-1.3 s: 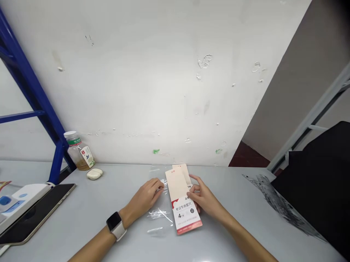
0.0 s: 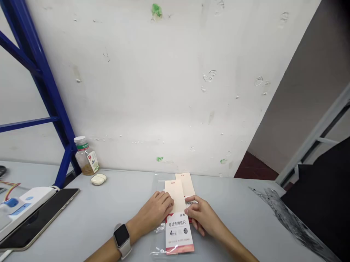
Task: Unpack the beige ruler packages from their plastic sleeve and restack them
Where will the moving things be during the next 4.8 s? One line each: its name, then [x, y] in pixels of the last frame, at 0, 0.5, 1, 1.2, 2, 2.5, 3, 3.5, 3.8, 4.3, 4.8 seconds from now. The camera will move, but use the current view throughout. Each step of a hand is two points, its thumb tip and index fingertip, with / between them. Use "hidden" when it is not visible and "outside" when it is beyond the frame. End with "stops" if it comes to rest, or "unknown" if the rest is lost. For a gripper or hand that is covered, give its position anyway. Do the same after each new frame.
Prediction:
beige ruler package with red label: [177, 215] [167, 217] [143, 203] [137, 197] [135, 196] [135, 196] [135, 196] [135, 196] hidden hidden hidden
beige ruler package with red label: [186, 191] [186, 191] [186, 191] [184, 197] [184, 215] [179, 212] [168, 216] [167, 210] [146, 199] [137, 196] [137, 196]
beige ruler package with red label: hidden hidden hidden hidden [185, 187] [185, 187] [185, 187] [185, 187] [185, 187] [189, 200] [189, 204]
clear plastic sleeve: [166, 214] [165, 216] [143, 205] [137, 199] [135, 198] [135, 198] [135, 198] [135, 198] hidden hidden hidden
clear plastic sleeve: hidden hidden [163, 203] [163, 203] [159, 207] [160, 212] [163, 216] [167, 212] [147, 200] [137, 197] [137, 197]
left hand: [172, 205]/[171, 210] [173, 209]/[173, 213] [150, 195]/[156, 196] [144, 191]/[150, 192] [163, 196]/[163, 200] [168, 202]/[166, 207] [171, 204]/[169, 208] [165, 195]/[169, 193] [143, 189]/[151, 182] [159, 196]/[165, 191] [163, 196]/[164, 200]
right hand: [183, 208]/[184, 205] [175, 214]/[176, 208] [187, 205]/[185, 199] [192, 217]/[191, 195] [190, 208]/[189, 192] [187, 209]/[186, 192] [177, 217]/[176, 194] [175, 217]/[177, 192] [187, 209]/[183, 199] [196, 212]/[196, 203] [191, 202]/[192, 186]

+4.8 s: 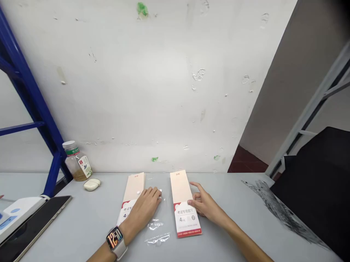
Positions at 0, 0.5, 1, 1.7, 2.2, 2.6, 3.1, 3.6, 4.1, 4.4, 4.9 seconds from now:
beige ruler package with red label: [184, 202] [180, 208] [172, 211] [175, 203] [172, 205] [173, 204] [160, 201] [138, 195] [136, 197] [137, 197] [133, 196]
beige ruler package with teal label: hidden [184, 189] [184, 189] [184, 189] [184, 189] [184, 189] [184, 189] [184, 189] [181, 196] [183, 198] [179, 213]
clear plastic sleeve: [157, 207] [162, 214] [160, 218] [165, 205] [163, 207] [167, 205] [160, 202] [138, 197] [136, 198] [137, 199] [132, 197]
clear plastic sleeve: hidden hidden hidden hidden hidden hidden hidden [155, 202] [155, 202] [155, 202] [154, 215]
left hand: [160, 196]/[161, 200] [165, 202]/[165, 207] [164, 204]/[165, 211] [163, 197]/[159, 194] [168, 205]/[163, 200] [167, 206]/[164, 198] [161, 201]/[159, 191] [142, 188]/[137, 185] [139, 191]/[137, 186] [143, 190]/[142, 184] [161, 200]/[163, 205]
right hand: [187, 200]/[188, 184] [186, 202]/[184, 190] [179, 210]/[178, 196] [184, 203]/[184, 188] [181, 205]/[181, 196] [182, 206]/[180, 189] [181, 206]/[177, 194] [186, 199]/[183, 200] [191, 211]/[189, 193] [194, 217]/[192, 199] [186, 206]/[185, 193]

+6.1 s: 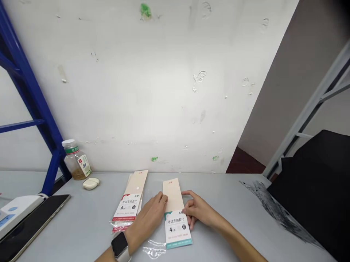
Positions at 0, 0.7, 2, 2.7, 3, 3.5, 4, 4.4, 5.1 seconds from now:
beige ruler package with teal label: [176, 212] [172, 207] hidden [159, 194] [168, 195] stops
clear plastic sleeve: [157, 220] [165, 212] hidden [158, 196] [167, 196] stops
left hand: [164, 203]/[166, 208] [163, 196]/[164, 194] unknown
right hand: [182, 210]/[180, 196] [177, 203]/[180, 208] [182, 200]/[181, 206] [186, 196]/[183, 190] [184, 199]/[182, 188] [185, 199]/[182, 186] [187, 200]/[186, 184] unknown

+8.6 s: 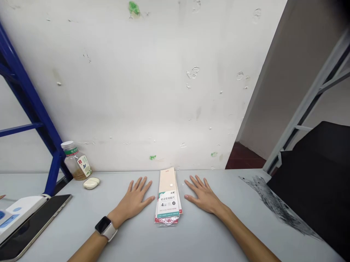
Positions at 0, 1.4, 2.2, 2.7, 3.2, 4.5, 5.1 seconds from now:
beige ruler package with red label: hidden hidden hidden hidden hidden [168, 202] [174, 197]
beige ruler package with red label: hidden hidden [169, 193] [170, 192] [170, 191] [192, 189] [192, 189]
beige ruler package with teal label: [168, 192] [167, 192] [193, 192] [191, 209] stops
clear plastic sleeve: hidden hidden hidden hidden hidden [168, 204] [174, 199]
clear plastic sleeve: [168, 194] [170, 194] [140, 198] hidden hidden hidden hidden
left hand: [153, 198]/[152, 182] [160, 196]/[162, 190] [136, 186]/[134, 192] [160, 201]/[161, 199] [160, 193]/[156, 196] [160, 203]/[162, 199] [161, 198]/[161, 198]
right hand: [185, 196]/[185, 181] [177, 197]/[177, 197] [202, 190]/[207, 195] [180, 196]/[180, 199] [179, 195]/[181, 201] [187, 193]/[186, 198] [181, 196]/[182, 198]

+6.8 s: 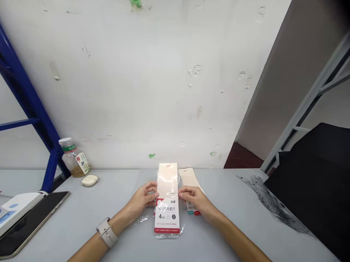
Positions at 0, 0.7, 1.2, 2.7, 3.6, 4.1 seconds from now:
beige ruler package with red label: [157, 204] [157, 204] [157, 204] [164, 192] [167, 192] [169, 197]
beige ruler package with red label: [167, 198] [168, 197] [177, 191] [191, 188] stops
clear plastic sleeve: [160, 198] [160, 198] [160, 198] [164, 193] [167, 194] [169, 199]
clear plastic sleeve: [168, 199] [168, 199] [160, 192] [144, 185] stops
left hand: [162, 193]/[161, 190] [163, 193]/[157, 195] [156, 187]/[152, 187] [162, 209]/[164, 200] [161, 192]/[161, 188] [165, 199]/[165, 194]
right hand: [178, 193]/[176, 198] [178, 197]/[175, 198] [184, 187]/[187, 194] [174, 199]/[174, 202] [179, 196]/[179, 201] [178, 193]/[177, 197]

